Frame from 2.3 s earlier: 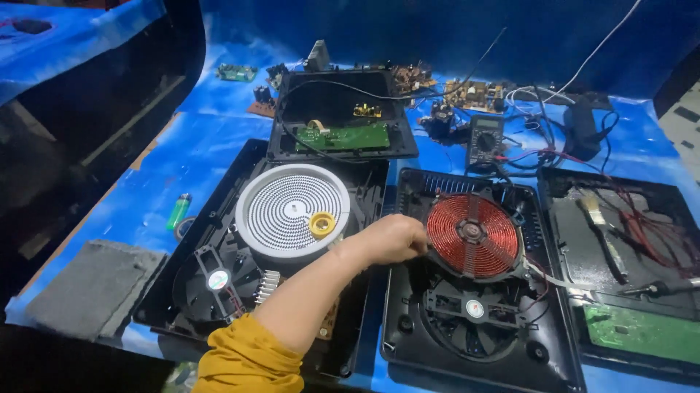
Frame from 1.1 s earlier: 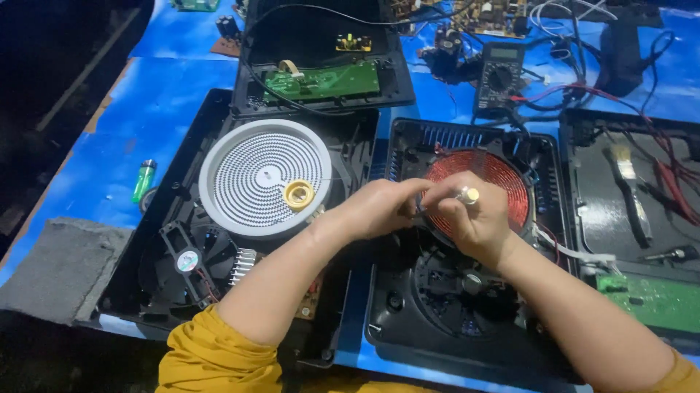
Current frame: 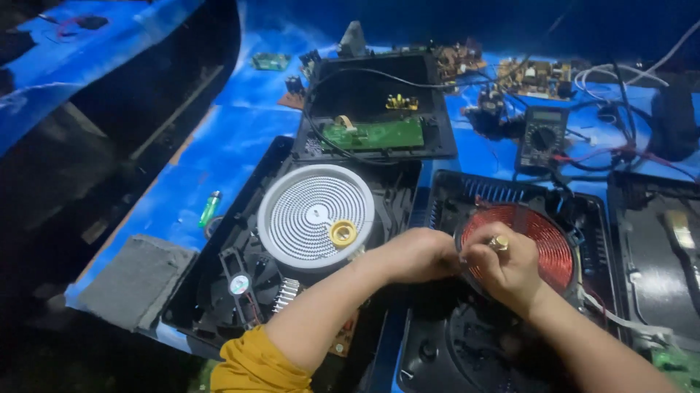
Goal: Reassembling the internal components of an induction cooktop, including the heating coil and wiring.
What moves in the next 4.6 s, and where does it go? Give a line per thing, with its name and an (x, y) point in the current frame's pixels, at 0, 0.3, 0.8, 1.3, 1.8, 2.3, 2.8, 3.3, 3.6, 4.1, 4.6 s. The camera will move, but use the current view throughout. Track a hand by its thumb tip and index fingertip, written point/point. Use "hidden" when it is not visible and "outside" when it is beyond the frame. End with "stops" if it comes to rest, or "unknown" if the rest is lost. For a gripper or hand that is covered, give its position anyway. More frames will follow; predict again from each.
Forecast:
screwdriver with gold cap: (493, 246) (504, 252) (504, 251) (502, 253) (502, 249) (488, 235) (521, 248) (523, 255) (506, 296) (490, 320) (496, 328)
left hand: (449, 277)/(450, 274) (447, 275)/(451, 273) (451, 276)/(448, 270) (446, 277)/(447, 270) (447, 274)/(448, 269) (447, 274)/(452, 269) (449, 270)/(450, 267) (448, 262)/(450, 260) (433, 270)/(431, 269) (433, 296)/(430, 291) (431, 301)/(430, 295)
right hand: (470, 246)/(461, 250) (471, 245)/(462, 248) (475, 248)/(464, 244) (476, 254)/(463, 245) (474, 246)/(462, 242) (463, 240)/(463, 234) (484, 243)/(491, 239) (484, 252)/(489, 250) (519, 298)/(503, 283) (495, 312)/(486, 285) (507, 321)/(484, 285)

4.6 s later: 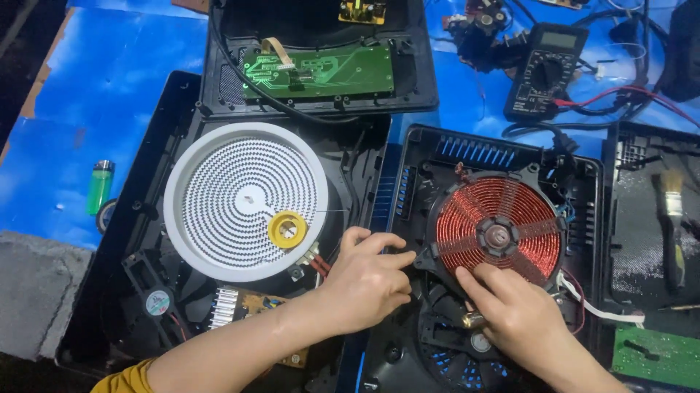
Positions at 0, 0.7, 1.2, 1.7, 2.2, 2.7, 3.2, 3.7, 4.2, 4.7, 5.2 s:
screwdriver with gold cap: (472, 320) (492, 325) (535, 372) (515, 323) (511, 289) (486, 273) (475, 263) (467, 266) (467, 249) (453, 266) (465, 249)
left hand: (400, 301)/(399, 295) (421, 263)/(417, 257) (424, 267)/(419, 263) (423, 264)/(421, 263) (423, 265)/(418, 255) (427, 272)/(419, 257) (426, 271)/(416, 259) (425, 276)/(421, 267) (428, 277)/(427, 259) (418, 275)/(425, 264) (432, 271)/(429, 260)
right hand: (484, 307)/(462, 270) (481, 316)/(473, 284) (494, 340)/(488, 324) (460, 323)/(443, 287) (457, 281)/(446, 283) (428, 264)/(435, 273) (423, 250)/(433, 267) (440, 287)/(427, 255) (423, 262)/(446, 249) (434, 283)/(429, 274) (426, 270)/(443, 240)

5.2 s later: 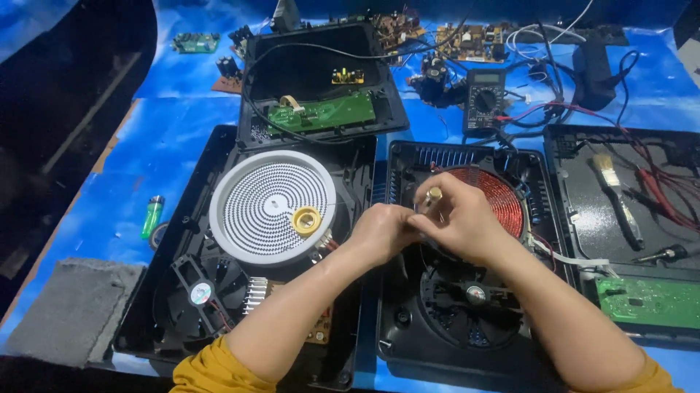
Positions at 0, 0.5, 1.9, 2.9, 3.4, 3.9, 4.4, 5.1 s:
screwdriver with gold cap: (431, 200) (428, 198) (425, 208) (423, 202) (428, 211) (408, 209) (419, 207) (429, 200)
left hand: (417, 239)/(415, 233) (420, 241)/(407, 234) (417, 245)/(411, 240) (424, 242)/(424, 223) (424, 245)/(424, 230) (411, 249)/(406, 244) (404, 248)/(400, 242) (397, 236)/(400, 220)
right hand: (408, 220)/(415, 195) (403, 215)/(423, 201) (425, 216)/(417, 193) (414, 207)/(425, 188) (411, 222)/(414, 201) (415, 221)/(406, 203) (411, 220)/(423, 209) (421, 216)/(434, 207)

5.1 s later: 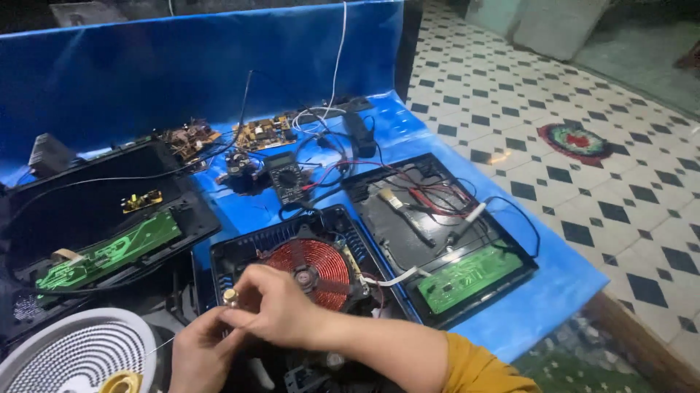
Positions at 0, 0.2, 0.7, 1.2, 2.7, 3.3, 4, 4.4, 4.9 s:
screwdriver with gold cap: (231, 297) (231, 309) (229, 311) (227, 313) (237, 287) (235, 298) (228, 305) (223, 309) (231, 295)
left hand: (242, 335)/(240, 318) (246, 339)/(244, 326) (251, 325)/(243, 318) (244, 331)/(239, 317) (258, 318)/(250, 301) (258, 319)/(263, 311) (274, 323)/(276, 308) (268, 309)/(264, 298) (272, 317)/(266, 288)
right hand: (228, 316)/(240, 301) (239, 322)/(221, 304) (225, 318)/(212, 304) (228, 320)/(213, 309) (222, 302)/(225, 280) (230, 318)/(223, 299) (235, 312)/(222, 312) (212, 318)/(212, 306) (227, 311)/(217, 298)

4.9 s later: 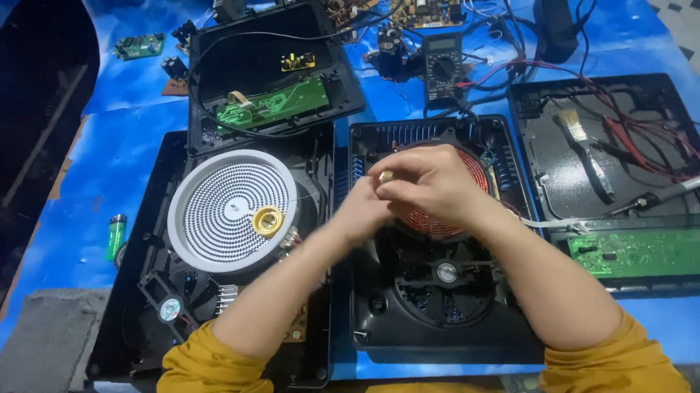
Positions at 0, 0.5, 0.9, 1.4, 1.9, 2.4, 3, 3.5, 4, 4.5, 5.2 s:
screwdriver with gold cap: (386, 177) (389, 177) (391, 177) (391, 184) (391, 191) (524, 140) hidden hidden hidden hidden hidden
left hand: (409, 212)/(410, 182) (409, 234)/(413, 213) (423, 207)/(413, 185) (414, 220)/(408, 209) (410, 212)/(406, 210) (395, 204)/(396, 181) (435, 158)/(430, 135) (436, 162)/(426, 148) (440, 137)/(438, 143) (439, 141)/(434, 143) (434, 142)/(430, 146)
right hand: (379, 192)/(373, 176) (385, 222)/(371, 214) (374, 189)/(374, 179) (378, 186)/(373, 177) (375, 199)/(376, 187) (543, 100)/(540, 114) (460, 171)/(458, 151) (451, 181)/(452, 162) (451, 180)/(452, 162) (454, 179)/(452, 161) (478, 175)/(466, 158)

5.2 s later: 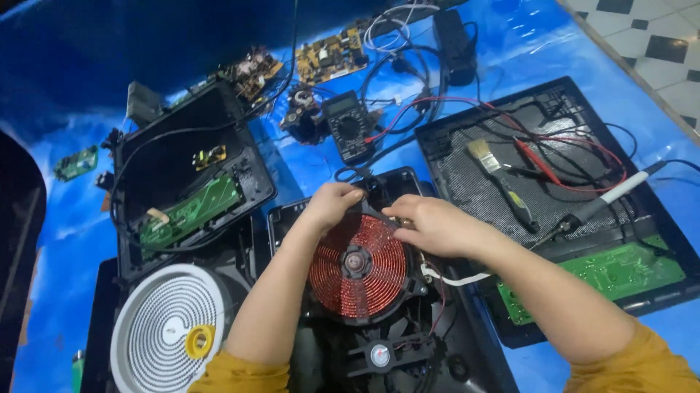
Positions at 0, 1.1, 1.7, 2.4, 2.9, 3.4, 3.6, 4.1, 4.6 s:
screwdriver with gold cap: hidden (486, 185) (494, 203) (419, 240) (419, 239) (472, 256) (484, 235) (459, 174) (444, 155)
copper induction coil: (354, 262) (350, 265) (357, 261) (360, 259) (361, 258) (365, 257) (369, 256) (366, 257) (360, 262)
right hand: (401, 233)/(390, 213) (467, 198)/(448, 168) (470, 219)/(455, 195) (423, 237)/(400, 223) (426, 240)/(405, 224) (434, 257)/(431, 233) (450, 224)/(452, 220) (435, 168)/(436, 167) (426, 160)/(427, 147)

